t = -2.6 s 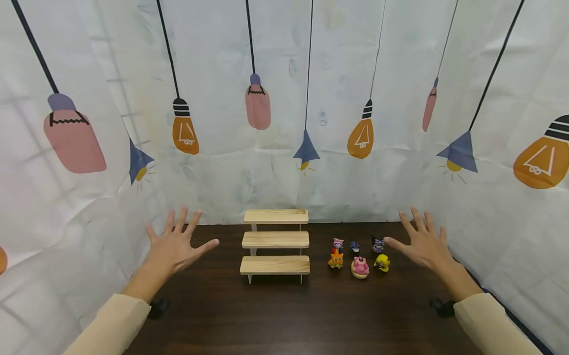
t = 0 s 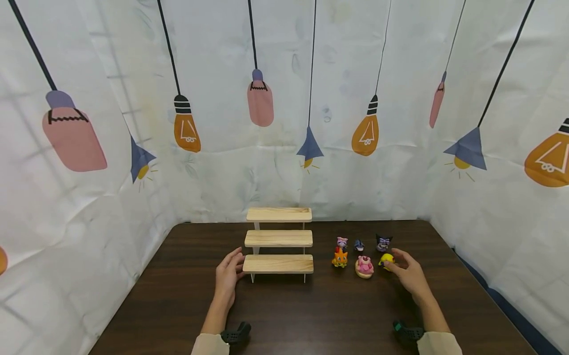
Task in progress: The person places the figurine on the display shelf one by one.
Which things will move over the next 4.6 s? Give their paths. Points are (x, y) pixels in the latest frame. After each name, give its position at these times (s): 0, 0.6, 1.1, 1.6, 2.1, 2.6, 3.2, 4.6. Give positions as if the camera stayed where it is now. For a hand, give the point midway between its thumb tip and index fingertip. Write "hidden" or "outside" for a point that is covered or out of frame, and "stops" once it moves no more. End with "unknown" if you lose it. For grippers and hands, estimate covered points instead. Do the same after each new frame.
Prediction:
yellow figurine: (387, 260) (386, 259) (387, 260) (387, 260) (387, 258) (382, 248) (360, 243) (291, 232)
right hand: (383, 258) (381, 261) (382, 262) (382, 262) (382, 259) (376, 248) (354, 243) (282, 232)

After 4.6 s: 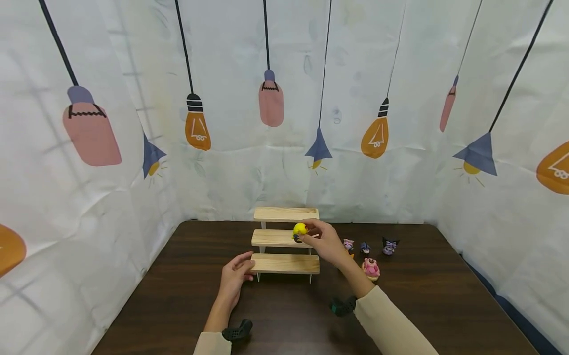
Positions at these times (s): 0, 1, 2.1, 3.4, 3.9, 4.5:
yellow figurine: (300, 232) (274, 230) (267, 230) stops
right hand: (290, 231) (265, 229) (257, 229) (264, 230) (296, 246) (345, 247)

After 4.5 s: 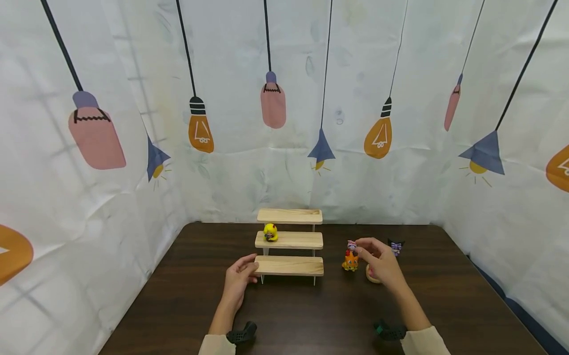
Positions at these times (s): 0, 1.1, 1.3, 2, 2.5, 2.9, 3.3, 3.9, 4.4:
pink bear figurine on round base: (372, 274) (372, 274) (372, 274) (374, 270) (375, 270) (375, 269) (377, 265) (375, 262) (374, 258)
right hand: (349, 249) (371, 258) (371, 261) (368, 269) (368, 272) (369, 271) (370, 268) (369, 263) (369, 258)

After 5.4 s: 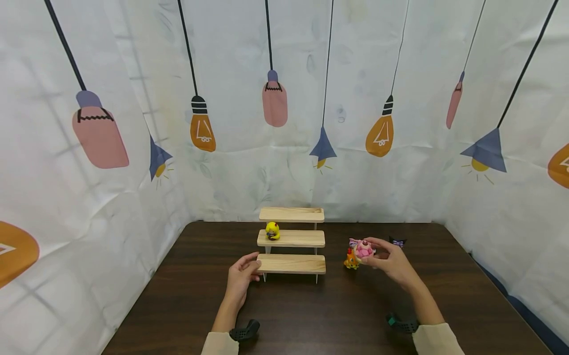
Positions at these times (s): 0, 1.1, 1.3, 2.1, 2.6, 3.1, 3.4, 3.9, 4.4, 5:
pink bear figurine on round base: (364, 250) (324, 238) (318, 234) (300, 233) (296, 233) stops
right hand: (357, 252) (316, 238) (310, 235) (291, 233) stops

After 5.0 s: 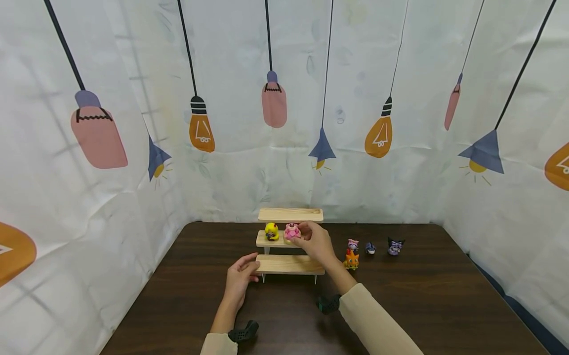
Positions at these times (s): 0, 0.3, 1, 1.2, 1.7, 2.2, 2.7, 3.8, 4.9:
orange spiky figurine: (351, 260) (351, 260) (351, 260) (351, 260) (351, 259) (351, 259) (351, 259) (347, 257) (336, 248)
right hand: (286, 235) (293, 240) (342, 244) (349, 248) (346, 260) (346, 261) (345, 261) (340, 258) (330, 248)

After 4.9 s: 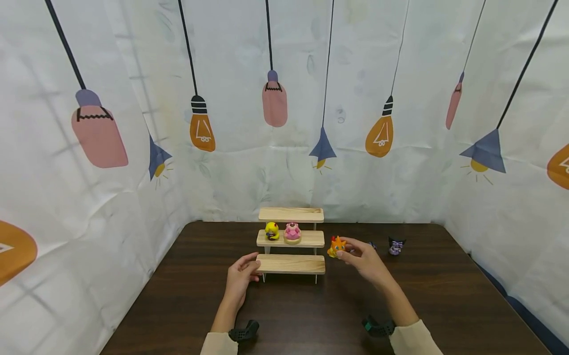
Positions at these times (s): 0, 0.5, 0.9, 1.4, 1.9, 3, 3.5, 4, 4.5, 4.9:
orange spiky figurine: (336, 248) (323, 243) (317, 235) stops
right hand: (330, 248) (317, 243) (309, 235) (306, 230) (305, 229) (305, 230) (320, 241) (353, 257) (387, 259) (397, 252)

